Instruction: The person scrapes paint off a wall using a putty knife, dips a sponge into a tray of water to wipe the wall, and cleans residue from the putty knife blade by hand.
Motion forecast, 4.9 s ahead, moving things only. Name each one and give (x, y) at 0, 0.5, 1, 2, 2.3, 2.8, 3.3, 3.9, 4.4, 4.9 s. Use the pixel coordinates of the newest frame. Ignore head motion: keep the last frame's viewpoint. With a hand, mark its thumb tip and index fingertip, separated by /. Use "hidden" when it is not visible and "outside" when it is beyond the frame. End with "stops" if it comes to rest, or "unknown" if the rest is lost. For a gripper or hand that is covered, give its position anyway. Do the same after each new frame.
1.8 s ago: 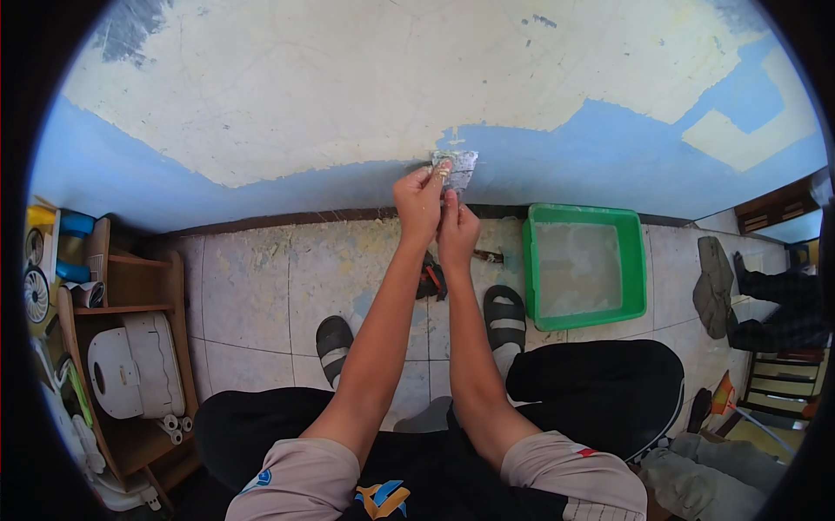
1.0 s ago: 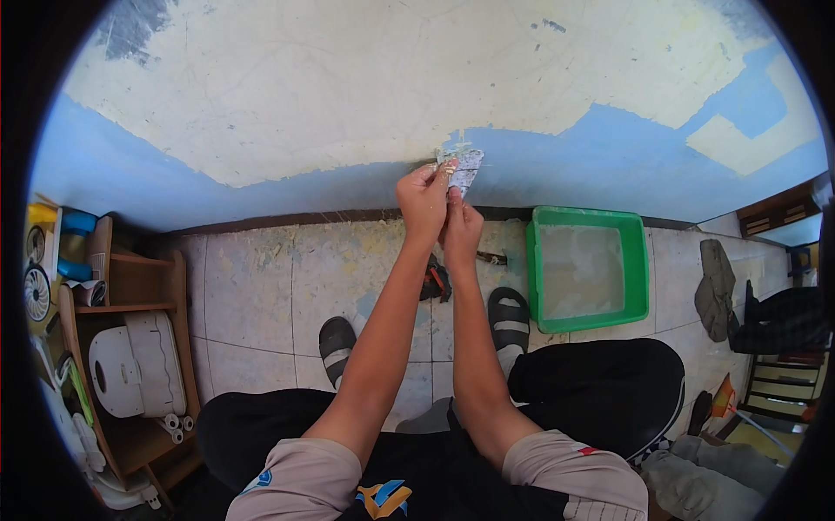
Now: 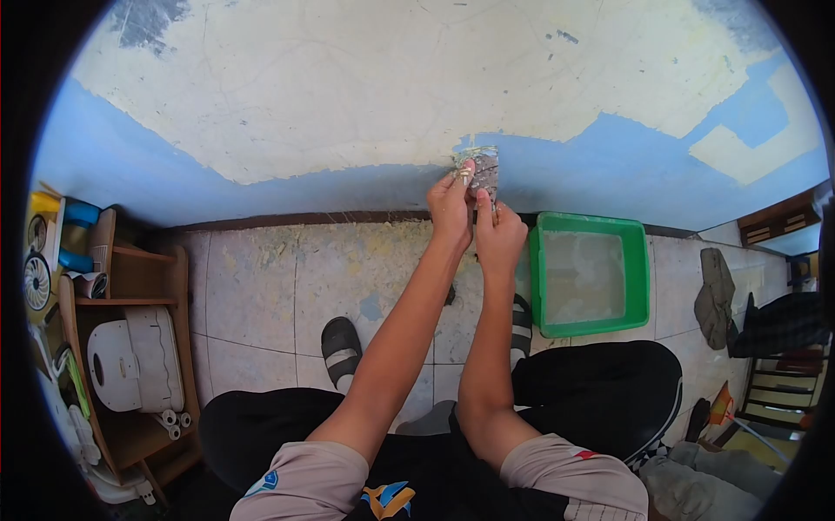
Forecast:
metal putty knife: (481, 178) (469, 175) (473, 176) (479, 185) (464, 235) (483, 191) (470, 179) (475, 178) (467, 174) (468, 175)
left hand: (469, 165)/(475, 172) (461, 158)/(462, 172) (468, 160)/(469, 179) (429, 208)/(423, 199) (369, 245)/(364, 228) (460, 196)/(459, 190) (469, 163)/(467, 170) (468, 163)/(469, 172) (466, 153)/(457, 171) (467, 157)/(466, 169)
right hand: (483, 194)/(488, 217) (464, 188)/(446, 214) (472, 191)/(454, 219) (476, 203)/(474, 226) (474, 247)/(483, 250) (485, 208)/(482, 235) (468, 194)/(458, 220) (474, 193)/(474, 216) (464, 188)/(448, 215) (466, 188)/(452, 215)

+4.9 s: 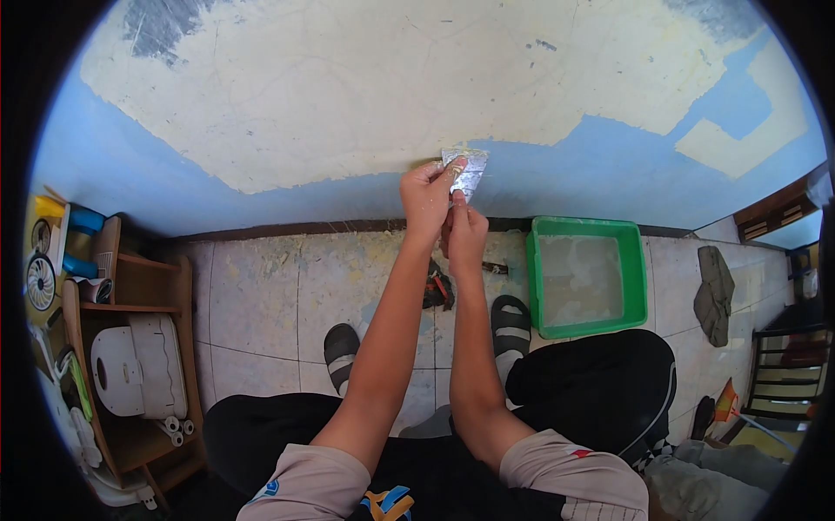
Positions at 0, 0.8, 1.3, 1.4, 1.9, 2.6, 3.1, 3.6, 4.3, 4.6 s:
metal putty knife: (462, 181) (479, 183) (466, 187) (463, 181) stops
left hand: (460, 164)/(460, 175) (467, 171)/(472, 172) (459, 170)/(458, 187) (459, 166)/(455, 187) (459, 162)/(453, 187) (464, 160)/(455, 186) (461, 165)/(452, 191) (457, 164)/(452, 186) (463, 162)/(458, 186) (458, 162)/(457, 179)
right hand: (460, 193)/(447, 219) (485, 196)/(493, 221) (463, 199)/(453, 221) (459, 197)/(450, 218) stops

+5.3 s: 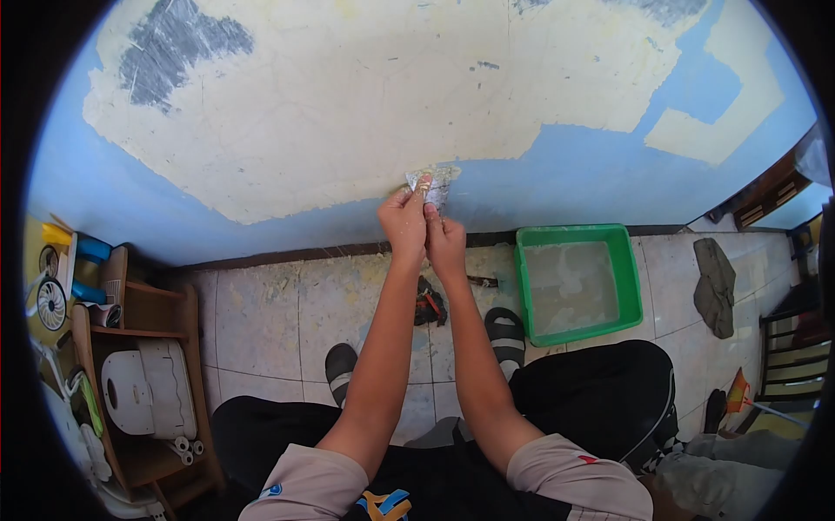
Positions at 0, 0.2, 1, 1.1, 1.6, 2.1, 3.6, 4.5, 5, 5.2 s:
left hand: (425, 181)/(427, 196) (424, 181)/(426, 198) (422, 168)/(424, 187) (425, 168)/(427, 187) (429, 181)/(428, 200) (430, 178)/(430, 199) (424, 175)/(426, 195) (424, 202)/(428, 207) stops

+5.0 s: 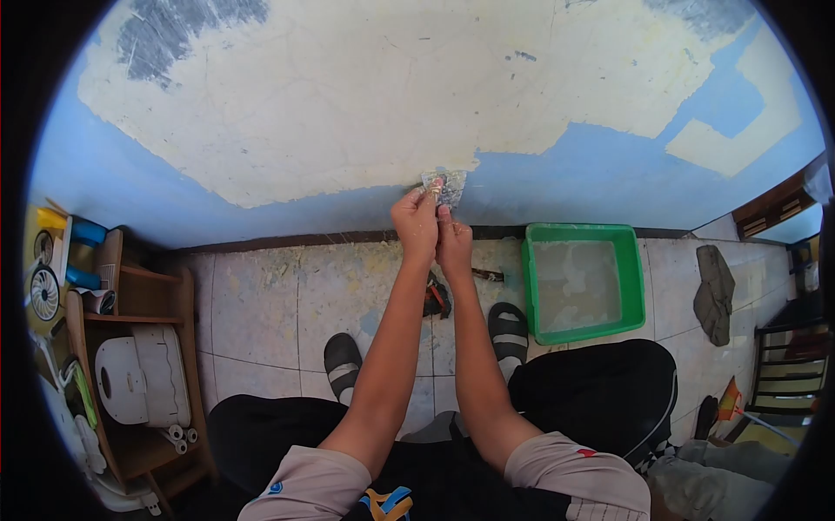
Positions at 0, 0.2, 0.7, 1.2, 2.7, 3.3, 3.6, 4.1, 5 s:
metal putty knife: (445, 199) (444, 206) (448, 194) (447, 199) (442, 199) (433, 184) (443, 205) stops
left hand: (435, 184)/(440, 197) (438, 189)/(441, 201) (438, 179)/(443, 191) (440, 183)/(441, 201) (435, 182)/(439, 193) (422, 166)/(428, 171) (439, 185)/(441, 201) (437, 181)/(441, 194) (439, 183)/(441, 203)
right hand: (444, 208)/(436, 237) (443, 212)/(434, 239) (448, 201)/(449, 221) (445, 206)/(435, 232) (440, 208)/(429, 224) (436, 196)/(441, 218) (443, 208)/(436, 236) stops

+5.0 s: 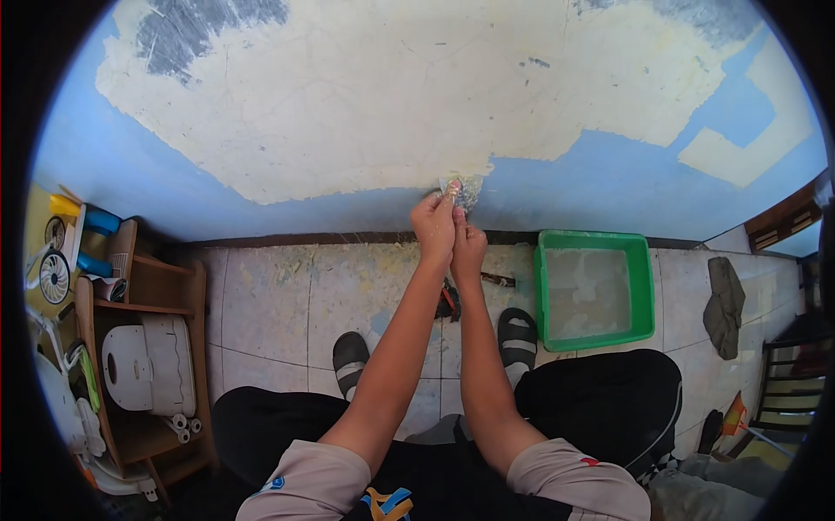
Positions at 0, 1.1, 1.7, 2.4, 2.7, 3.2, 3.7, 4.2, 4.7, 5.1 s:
metal putty knife: (459, 203) (413, 245) (386, 297) (414, 275) (423, 270) (417, 278) (415, 270) (409, 274) (430, 265) (446, 267)
dark gray and orange cloth sponge: (446, 302) (446, 302) (433, 298) (417, 265) (448, 233) (434, 283) (446, 280) (546, 248) (560, 293) (573, 281)
left hand: (454, 187)/(455, 206) (406, 250)/(414, 250) (392, 291)/(390, 285) (420, 292)/(417, 283) (426, 300)/(419, 273) (420, 306)/(423, 293) (417, 298)/(414, 286) (410, 302)/(401, 281) (434, 288)/(420, 270) (452, 288)/(436, 269)
right hand: (457, 211)/(450, 236) (430, 238)/(423, 263) (425, 314)/(440, 285) (415, 268)/(423, 248) (444, 231)/(454, 219) (437, 250)/(426, 267) (453, 252)/(446, 268) (512, 237)/(528, 252) (553, 308)/(556, 289) (557, 295)/(565, 274)

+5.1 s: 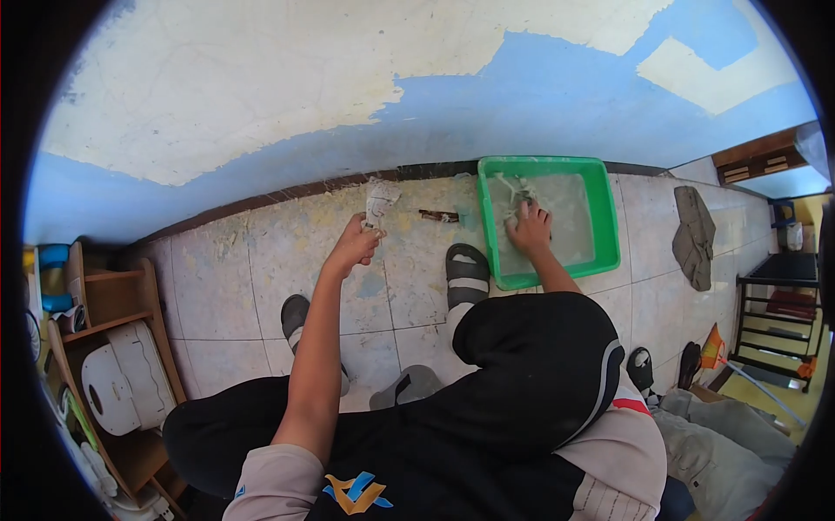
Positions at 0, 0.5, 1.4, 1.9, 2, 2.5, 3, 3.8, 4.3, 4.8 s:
metal putty knife: (376, 211) (379, 211) (370, 206) (362, 208) (360, 208) (351, 208) (348, 215) (307, 195) (350, 192) (324, 184)
dark gray and orange cloth sponge: (524, 211) (509, 214) (541, 222) (551, 215) (549, 193) (403, 100) (590, 92) (401, 148) (559, 215) (419, 230)
left hand: (384, 233)/(367, 215) (386, 234)/(369, 215) (380, 229)/(365, 212) (372, 231)/(360, 218) (373, 229)/(358, 215) (366, 232)/(350, 220) (362, 234)/(345, 221) (327, 216)/(314, 205) (366, 205)/(365, 206) (338, 198)/(343, 192)
right hand: (507, 227)/(514, 204) (504, 225)/(508, 207) (548, 206)/(545, 198) (571, 203)/(570, 210) (569, 175)/(565, 181) (372, 116)/(379, 108) (590, 69)/(610, 79) (391, 160)/(387, 150) (550, 210)/(570, 201) (413, 233)/(427, 207)

